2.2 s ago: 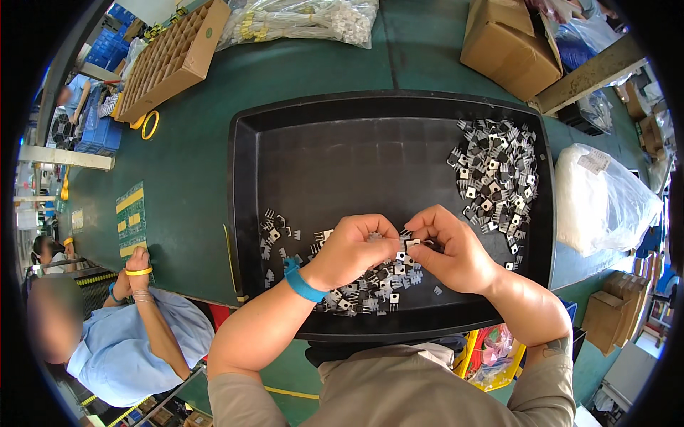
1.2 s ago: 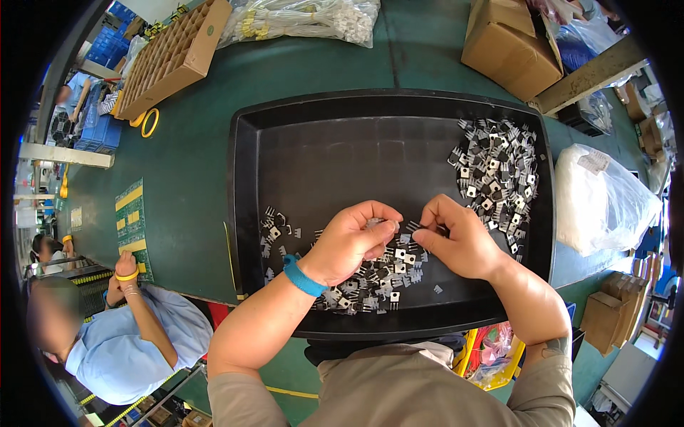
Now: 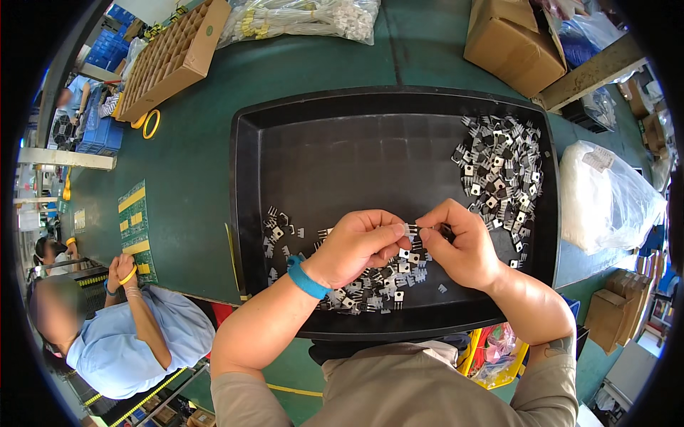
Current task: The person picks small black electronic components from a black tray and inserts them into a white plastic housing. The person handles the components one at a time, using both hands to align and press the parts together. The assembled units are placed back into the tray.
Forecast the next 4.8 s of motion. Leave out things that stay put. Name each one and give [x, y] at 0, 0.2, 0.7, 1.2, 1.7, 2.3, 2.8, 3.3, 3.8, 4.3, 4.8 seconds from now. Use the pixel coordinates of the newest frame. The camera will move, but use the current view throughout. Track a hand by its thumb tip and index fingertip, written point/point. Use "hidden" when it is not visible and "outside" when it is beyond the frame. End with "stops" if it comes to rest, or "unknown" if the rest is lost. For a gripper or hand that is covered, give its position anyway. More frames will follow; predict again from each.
black three-pin transistor: hidden hidden hidden hidden [423, 221] [423, 238] [423, 238] [426, 231] stops
handful of translucent white plastic housings: [407, 228] [408, 232] [406, 237] [386, 237] [391, 226] [396, 221] [396, 222] [402, 227] [408, 228] [408, 232] [407, 234]
left hand: [398, 227]/[405, 233] [399, 232]/[403, 237] [396, 237]/[405, 239] [388, 216]/[403, 212] [389, 219]/[406, 212] [392, 217]/[400, 219] [392, 216]/[398, 222] [395, 221]/[400, 228] [400, 226]/[404, 235] [396, 226]/[402, 236] [401, 236]/[403, 245]
right hand: [424, 236]/[422, 229] [423, 239]/[422, 230] [417, 239]/[421, 230] [406, 261]/[409, 247] [430, 228]/[426, 215] [429, 247]/[409, 229] [425, 250]/[408, 235] [427, 235]/[430, 230] stops

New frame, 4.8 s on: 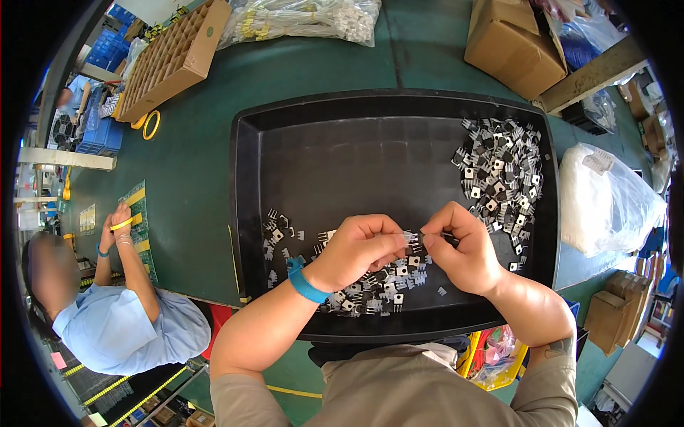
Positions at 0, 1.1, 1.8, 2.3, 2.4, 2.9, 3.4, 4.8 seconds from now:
black three-pin transistor: hidden hidden [419, 248] [422, 236] [422, 234] [420, 235] [415, 236] hidden
handful of translucent white plastic housings: [407, 237] [380, 237] [384, 222] [389, 222] [393, 225] [398, 230] [397, 232] [380, 222]
left hand: [401, 239]/[403, 248] [384, 224]/[396, 228] [396, 224]/[400, 216] [390, 216]/[397, 223] [391, 217]/[398, 224] [394, 222]/[399, 233] [395, 230]/[401, 234] [394, 227]/[401, 219]
right hand: [426, 239]/[427, 234] [439, 213]/[435, 222] [427, 254]/[426, 244] [430, 245]/[422, 231] [428, 243]/[429, 233] [424, 243]/[430, 235] [422, 239]/[427, 233] [427, 231]/[434, 223]

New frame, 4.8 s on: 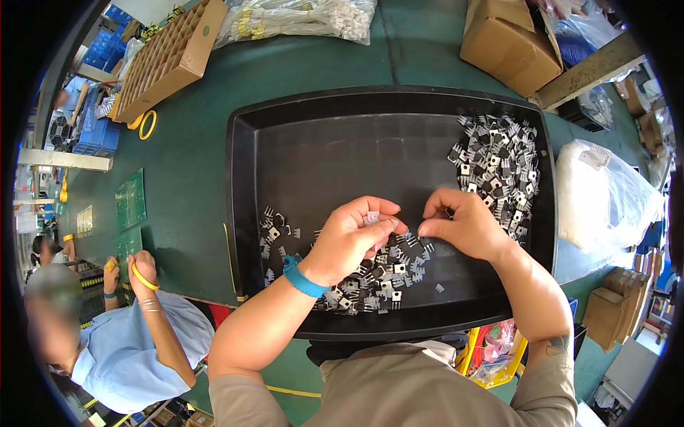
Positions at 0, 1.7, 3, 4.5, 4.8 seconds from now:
black three-pin transistor: hidden [415, 236] [428, 196] hidden hidden
handful of translucent white plastic housings: [376, 219] [388, 230] hidden hidden [370, 243]
left hand: [391, 224]/[398, 216] [398, 231]/[404, 237] [396, 225]/[388, 241] [438, 359]/[440, 361] [379, 209]/[394, 189]
right hand: [424, 227]/[431, 219] [413, 246]/[420, 232] [433, 204]/[434, 189] [393, 250]/[385, 237] [389, 248]/[385, 235]

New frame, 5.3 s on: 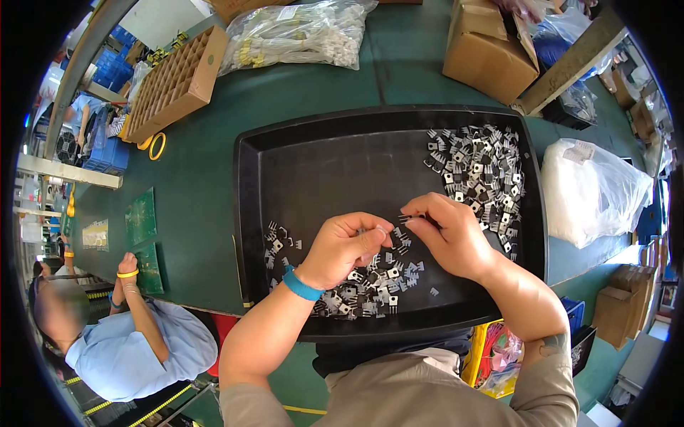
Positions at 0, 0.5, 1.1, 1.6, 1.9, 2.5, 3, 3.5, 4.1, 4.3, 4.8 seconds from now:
black three-pin transistor: [408, 219] [401, 231] [400, 238] [401, 240] [402, 239] hidden hidden hidden hidden hidden hidden
black three-pin transistor: hidden hidden hidden hidden hidden hidden hidden [413, 226] [408, 235] [407, 236] [403, 242]
handful of translucent white plastic housings: [378, 230] [381, 234] [385, 238] [382, 241] [381, 240] [362, 225] [368, 224] [388, 232] [390, 237] [392, 235] [391, 243]
left hand: [380, 231]/[388, 229] [386, 236]/[394, 240] [390, 241]/[397, 240] [389, 246]/[389, 248] [391, 245]/[389, 247] [365, 225]/[376, 210] [375, 223]/[386, 215] [382, 230]/[393, 225] [386, 236]/[399, 214] [387, 237]/[398, 216] [389, 247]/[390, 249]
right hand: [411, 228]/[408, 215] [412, 241]/[402, 227] [407, 245]/[398, 234] [402, 249]/[397, 237] [406, 236]/[403, 225] [409, 240]/[401, 231] [414, 236]/[400, 225] [411, 236]/[420, 221] [404, 245]/[412, 231] [402, 246]/[411, 233] [405, 250]/[404, 236]

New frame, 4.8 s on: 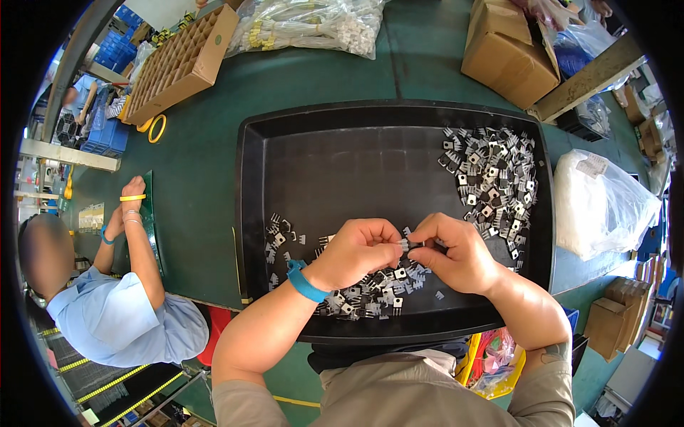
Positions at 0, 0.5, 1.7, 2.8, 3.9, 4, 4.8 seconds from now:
black three-pin transistor: [414, 244] [434, 237] hidden hidden hidden hidden hidden
handful of translucent white plastic housings: [401, 244] [379, 234] [389, 225] [398, 238] [400, 245] [399, 243] [380, 217]
left hand: [399, 249]/[399, 251] [383, 235]/[393, 225] [385, 221]/[390, 204] [392, 232]/[398, 214] [397, 246]/[398, 249] [398, 246]/[398, 248] [384, 219]/[394, 207]
right hand: [415, 253]/[415, 238] [427, 227]/[431, 227] [408, 260]/[406, 248] [408, 250]/[416, 232] [412, 231]/[416, 240] [408, 237]/[417, 243] [409, 281]/[410, 268]

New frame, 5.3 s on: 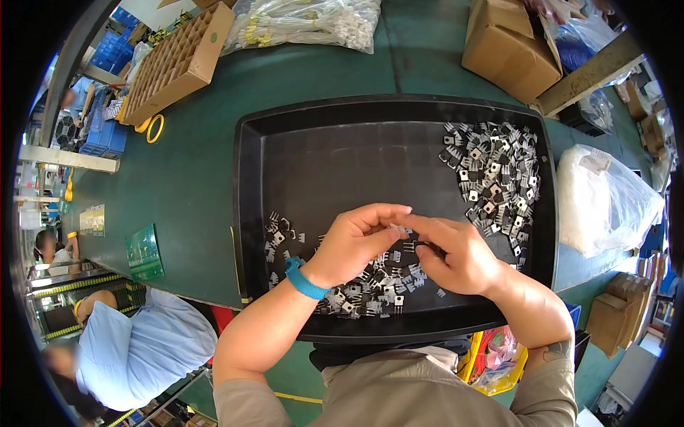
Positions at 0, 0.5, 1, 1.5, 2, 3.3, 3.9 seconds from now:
handful of translucent white plastic housings: [399, 231] [394, 228] [394, 227] [394, 225] [395, 227] [382, 223] [384, 223]
left hand: [396, 231]/[408, 211] [395, 232]/[401, 207] [396, 233]/[401, 204] [395, 231]/[398, 203] [395, 231]/[399, 203] [379, 227]/[391, 208] [383, 225]/[394, 214]
right hand: [426, 248]/[410, 226] [428, 248]/[412, 230] [423, 243]/[431, 234] [418, 245]/[424, 238] [416, 247]/[422, 240] [412, 260]/[414, 254] [417, 277]/[412, 268]

